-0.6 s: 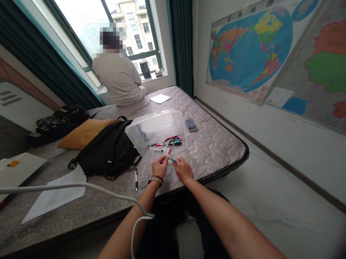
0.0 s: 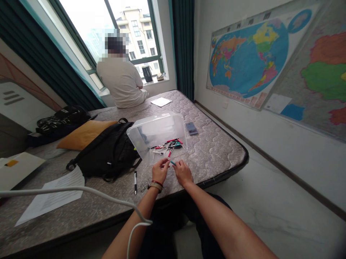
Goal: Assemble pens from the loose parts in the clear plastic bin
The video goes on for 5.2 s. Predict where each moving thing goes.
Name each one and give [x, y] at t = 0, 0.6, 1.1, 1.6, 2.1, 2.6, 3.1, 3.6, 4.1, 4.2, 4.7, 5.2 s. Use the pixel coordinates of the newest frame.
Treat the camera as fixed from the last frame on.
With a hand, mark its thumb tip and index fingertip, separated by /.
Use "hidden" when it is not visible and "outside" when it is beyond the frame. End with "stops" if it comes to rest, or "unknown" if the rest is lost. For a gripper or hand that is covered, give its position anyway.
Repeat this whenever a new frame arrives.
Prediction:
small silver pen tip: [168, 161] [162, 167] [161, 168] [159, 170] [159, 171] hidden hidden hidden hidden hidden hidden hidden
left hand: [170, 161]/[169, 159] [162, 166]/[159, 164] [159, 168]/[159, 168] [156, 171]/[157, 171] [157, 172]/[159, 173] [167, 167]/[169, 163] [178, 149]/[182, 149] [179, 147]/[178, 147] [166, 146]/[166, 148] [165, 148]/[166, 149] [165, 145]/[166, 148] [167, 145]/[166, 148]

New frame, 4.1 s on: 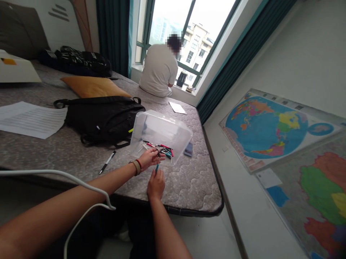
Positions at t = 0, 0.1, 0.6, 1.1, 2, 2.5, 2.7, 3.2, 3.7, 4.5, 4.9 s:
left hand: [160, 150]/[158, 152] [159, 151]/[158, 153] [160, 149]/[158, 151] [162, 149]/[159, 151] [161, 148]/[158, 151] [161, 150]/[159, 151] [161, 153]/[159, 153] [159, 159]/[158, 158] [159, 162]/[156, 160] [159, 159]/[160, 158] [160, 160]/[155, 154]

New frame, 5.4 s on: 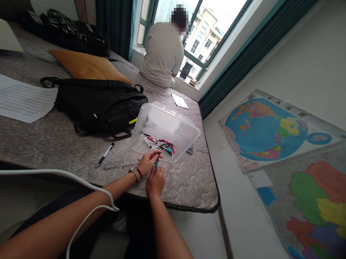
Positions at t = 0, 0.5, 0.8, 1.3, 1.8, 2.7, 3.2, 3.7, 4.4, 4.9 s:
left hand: [160, 155]/[162, 153] [160, 157]/[158, 152] [157, 157]/[159, 158] [155, 158]/[158, 159] [157, 160]/[155, 159] [158, 162]/[159, 159] [158, 161]/[160, 160] [159, 162]/[156, 161] [156, 161]/[157, 160] [160, 164]/[157, 159]

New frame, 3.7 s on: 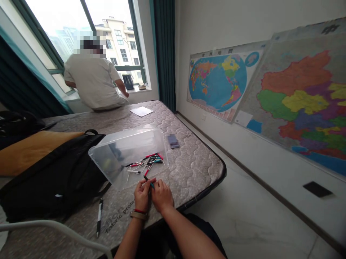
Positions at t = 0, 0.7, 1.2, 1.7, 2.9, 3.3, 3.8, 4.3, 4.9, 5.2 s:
teal pen barrel: [152, 186] [150, 184] [153, 184] [150, 187] [146, 190] [146, 190] [147, 190] [147, 190] [149, 191] [150, 189]
black pen grip: [146, 179] [145, 178] [146, 179] [142, 185] [138, 191] [138, 191] [138, 191] [138, 192] [141, 193] [141, 192]
left hand: [149, 181]/[148, 182] [147, 181]/[149, 179] [151, 182]/[148, 179] [136, 197]/[136, 191] [128, 194]/[130, 191] [128, 194]/[129, 191] [129, 195]/[131, 192] [131, 196]/[134, 192] [136, 198]/[137, 195] [136, 197]/[138, 192]

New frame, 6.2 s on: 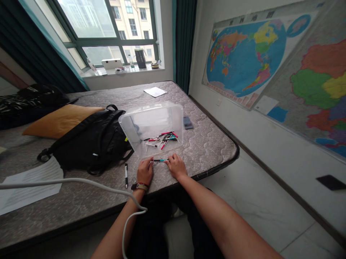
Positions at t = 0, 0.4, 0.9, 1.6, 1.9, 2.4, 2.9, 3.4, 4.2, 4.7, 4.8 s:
right hand: [165, 162]/[168, 160] [165, 162]/[168, 161] [166, 160]/[169, 160] [166, 161]/[169, 160] [166, 160]/[169, 160] [165, 162]/[169, 161] [164, 164]/[166, 163] [164, 164]/[166, 163] [164, 157]/[163, 157] [161, 153]/[163, 155] [160, 153]/[162, 154]

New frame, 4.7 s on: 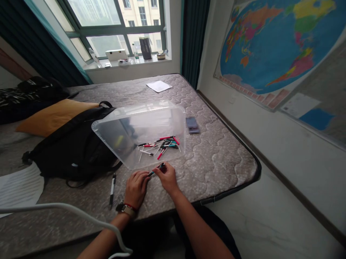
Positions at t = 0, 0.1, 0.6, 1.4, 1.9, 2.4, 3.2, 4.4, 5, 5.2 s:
teal pen barrel: [158, 169] [156, 170] [154, 172] [157, 170] [153, 168] [156, 168] [157, 167] [158, 167] [150, 166] [151, 166]
right hand: [153, 169]/[157, 171] [153, 170]/[155, 170] [149, 174]/[151, 173] [149, 175]/[150, 171] [151, 173]/[149, 167] [150, 173]/[151, 169] [152, 170]/[154, 168] [151, 171]/[153, 169] [156, 166]/[154, 161] [164, 144]/[160, 142]

